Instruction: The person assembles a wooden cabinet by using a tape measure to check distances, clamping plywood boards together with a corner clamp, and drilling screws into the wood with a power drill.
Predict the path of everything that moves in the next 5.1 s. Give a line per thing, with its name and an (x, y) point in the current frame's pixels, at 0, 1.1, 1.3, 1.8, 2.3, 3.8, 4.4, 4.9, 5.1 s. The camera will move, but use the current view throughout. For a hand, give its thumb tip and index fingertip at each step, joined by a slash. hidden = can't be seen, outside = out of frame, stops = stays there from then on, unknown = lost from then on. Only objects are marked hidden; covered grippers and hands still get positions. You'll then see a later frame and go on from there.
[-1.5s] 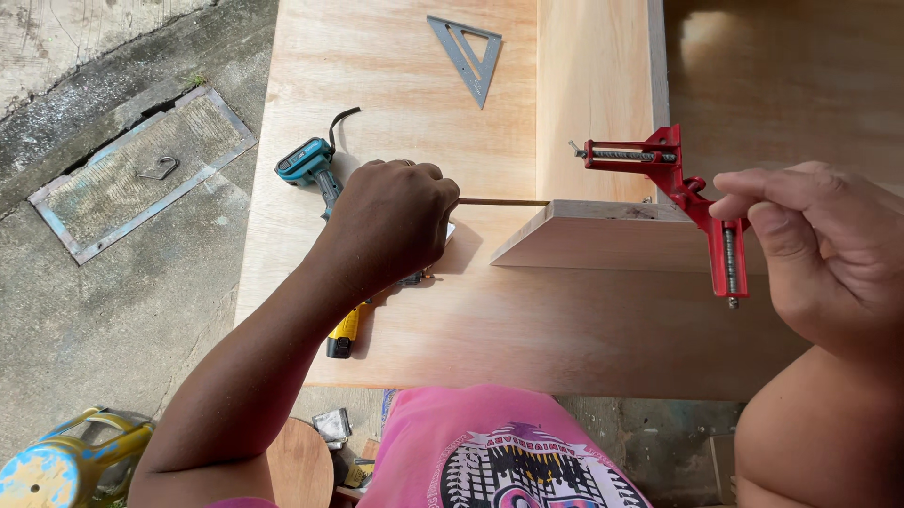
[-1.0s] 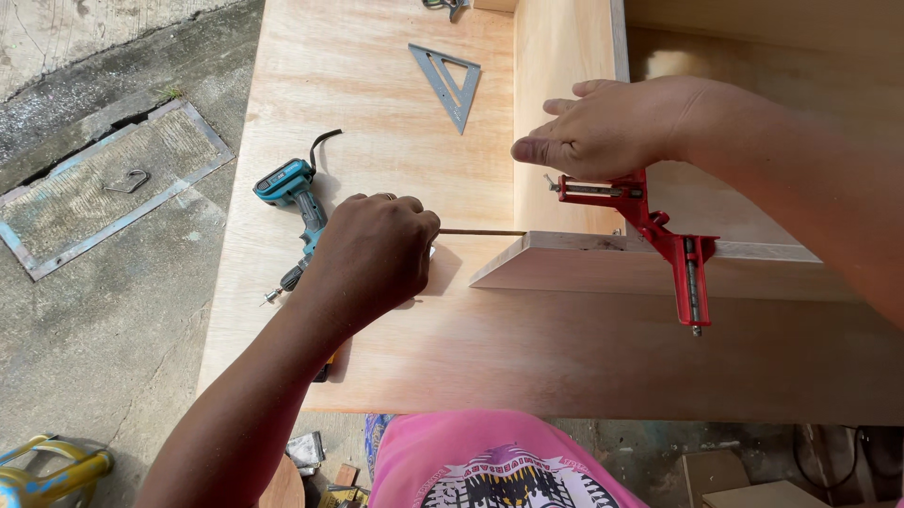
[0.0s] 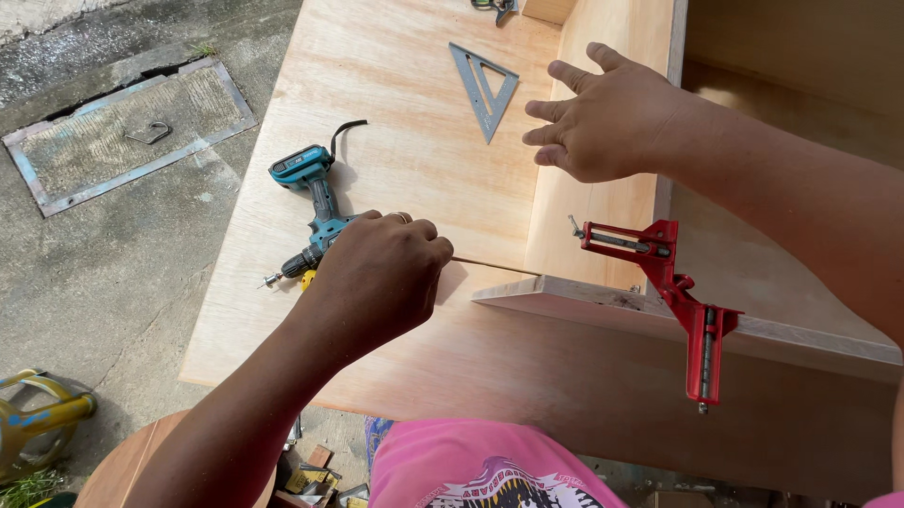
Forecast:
left hand: (421, 267)/(423, 278) (426, 253)/(441, 263) (425, 250)/(440, 260) (429, 253)/(438, 263) (422, 252)/(418, 262) (417, 258)/(420, 263) (432, 257)/(446, 266) stops
right hand: (556, 163)/(538, 145) (576, 198)/(569, 193) (564, 196)/(549, 188) (622, 192)/(600, 153) (806, 354)/(800, 341) (739, 403)/(671, 383) (695, 387)/(675, 399) (683, 385)/(679, 391) (672, 391)/(681, 400)

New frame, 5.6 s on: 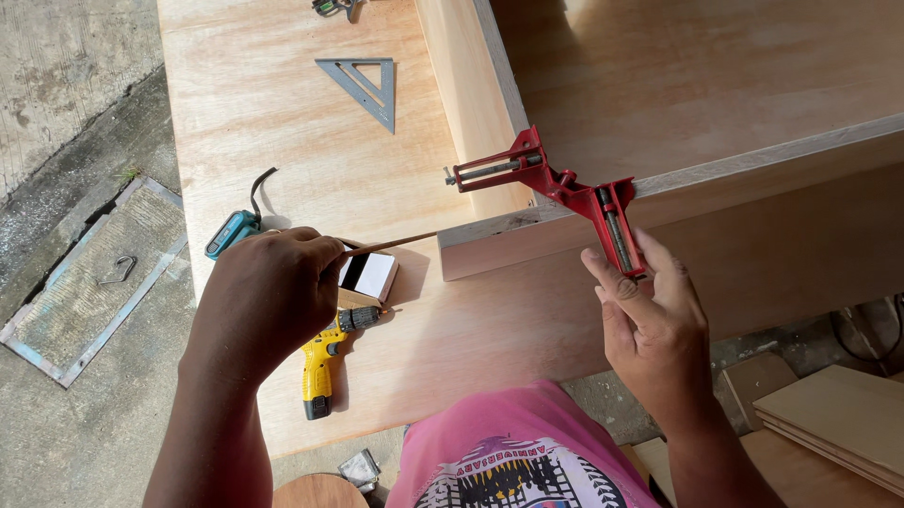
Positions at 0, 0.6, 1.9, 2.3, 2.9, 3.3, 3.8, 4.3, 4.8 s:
red corner clamp: (564, 185) (552, 210) stops
left hand: (328, 262)/(334, 275) (323, 261)/(316, 284) (315, 278)/(322, 286) (316, 275)/(323, 282) (321, 276)/(329, 278) (319, 276)/(329, 279) (320, 270)/(323, 278) (319, 274)/(328, 278) (322, 276)/(332, 275)
right hand: (612, 287)/(591, 252) (649, 214)/(620, 173) (411, 161)/(433, 134) (437, 156)/(473, 142) (611, 242)/(524, 163) (735, 236)/(651, 181) (481, 172)/(438, 142) (444, 163)/(473, 147) (503, 118)/(477, 119)

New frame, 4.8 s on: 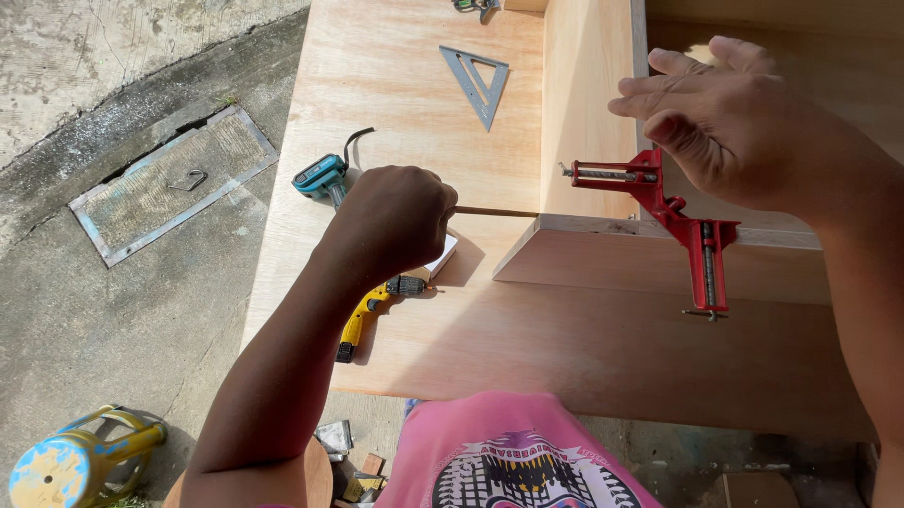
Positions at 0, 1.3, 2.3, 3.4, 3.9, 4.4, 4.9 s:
right hand: (656, 123)/(621, 122) (615, 160)/(579, 128) (575, 158)/(566, 134) (558, 169)/(561, 133) (568, 151)/(562, 133) (574, 150)/(585, 160) (571, 140)/(553, 83)

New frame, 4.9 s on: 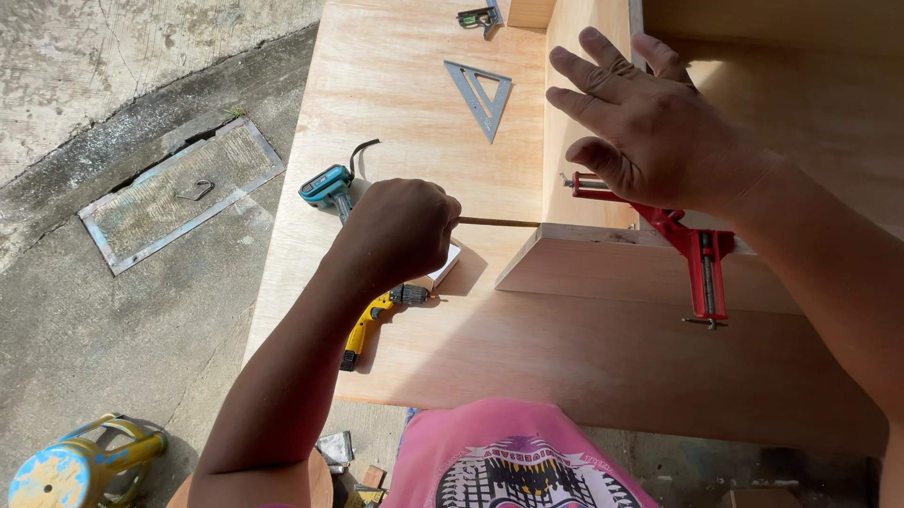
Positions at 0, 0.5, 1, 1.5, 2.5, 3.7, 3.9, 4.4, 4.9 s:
yellow tape measure: (473, 220) (471, 220) (468, 223) (470, 223) (468, 222) (470, 224) (472, 223) (473, 224) (436, 239)
left hand: (426, 232)/(431, 237) (427, 230)/(426, 240) (436, 224)/(427, 239) (438, 226)/(427, 239) (428, 228)/(423, 240) (446, 227)/(455, 238) (446, 227)/(455, 237) (449, 231)/(452, 239) (413, 246)/(416, 257)
right hand: (572, 149)/(555, 95) (682, 201)/(686, 174) (670, 321)/(727, 326) (700, 317)/(741, 319) (722, 333)/(718, 310) (717, 325)/(752, 320) (727, 328)/(756, 323) (729, 321)/(742, 320) (689, 329)/(729, 334)

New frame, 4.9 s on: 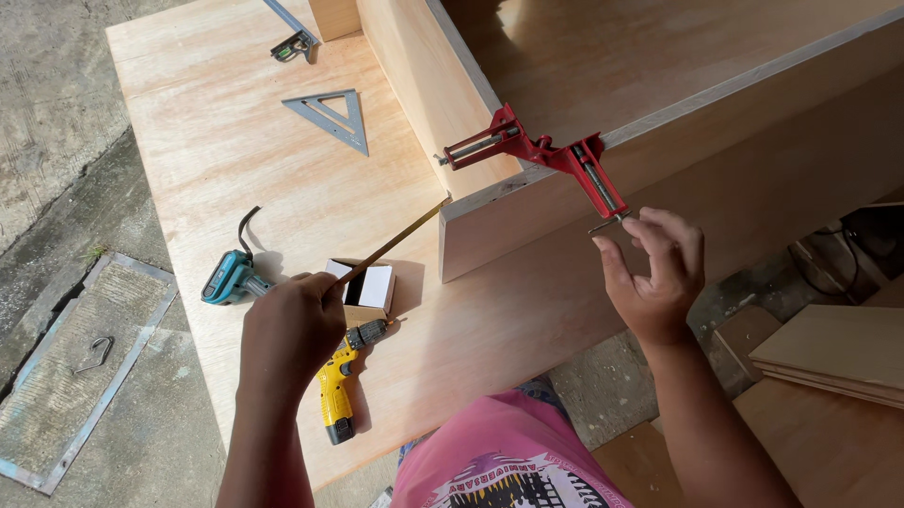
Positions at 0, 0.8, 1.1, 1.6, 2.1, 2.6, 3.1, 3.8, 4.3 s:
yellow tape measure: (353, 272) hidden hidden (475, 339) stops
red corner clamp: (541, 151) (541, 151) (542, 149) (540, 153) (514, 139) stops
left hand: (333, 291)/(343, 299) (498, 352)/(495, 347) (502, 343)/(502, 326) (485, 240)/(492, 226) (486, 37)/(472, 61) (494, 34)/(466, 68) (492, 34)/(469, 70) (439, 345)/(448, 346) (356, 370)/(355, 368)
right hand: (602, 231)/(631, 219) (592, 236)/(610, 218) (594, 237)/(613, 218) (595, 239)/(612, 220) (552, 262)/(541, 258) (513, 252)/(493, 238) (501, 256)/(487, 236) (450, 340)/(442, 338) (359, 338)/(362, 339)

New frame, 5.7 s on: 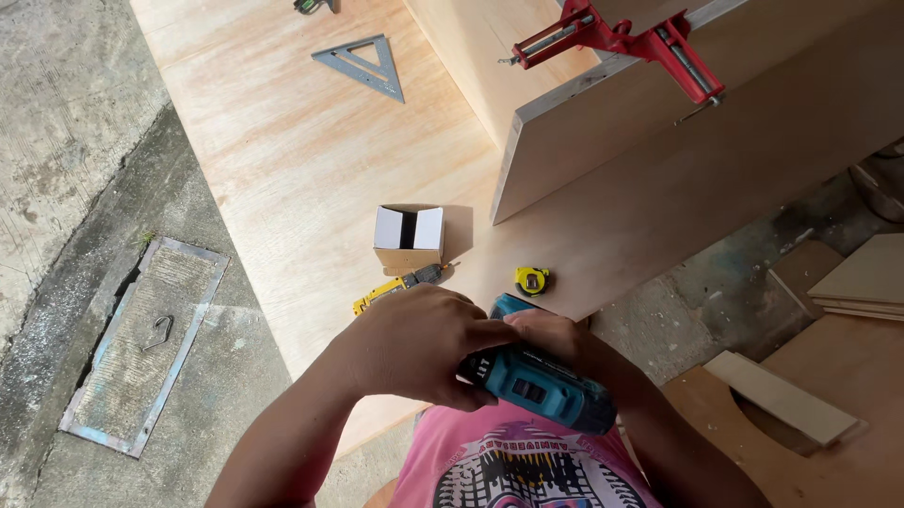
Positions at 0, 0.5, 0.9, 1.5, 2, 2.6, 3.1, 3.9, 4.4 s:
teal cordless drill: (534, 378) (629, 248) (623, 233) (622, 230) stops
left hand: (486, 396)/(496, 353) (595, 152)/(585, 148) (602, 126)/(592, 115) (602, 120)/(593, 117) (605, 120)/(597, 118) (603, 122)/(594, 118) (606, 119)/(600, 118) (588, 76)/(583, 74) (591, 76)/(595, 73)
right hand: (506, 361)/(497, 335) (601, 261)/(609, 248) (639, 218)/(647, 242) (633, 217)/(645, 239) (613, 233)/(630, 242) (618, 230)/(634, 237) (609, 231)/(623, 242) (610, 227)/(626, 237) (615, 226)/(636, 234)

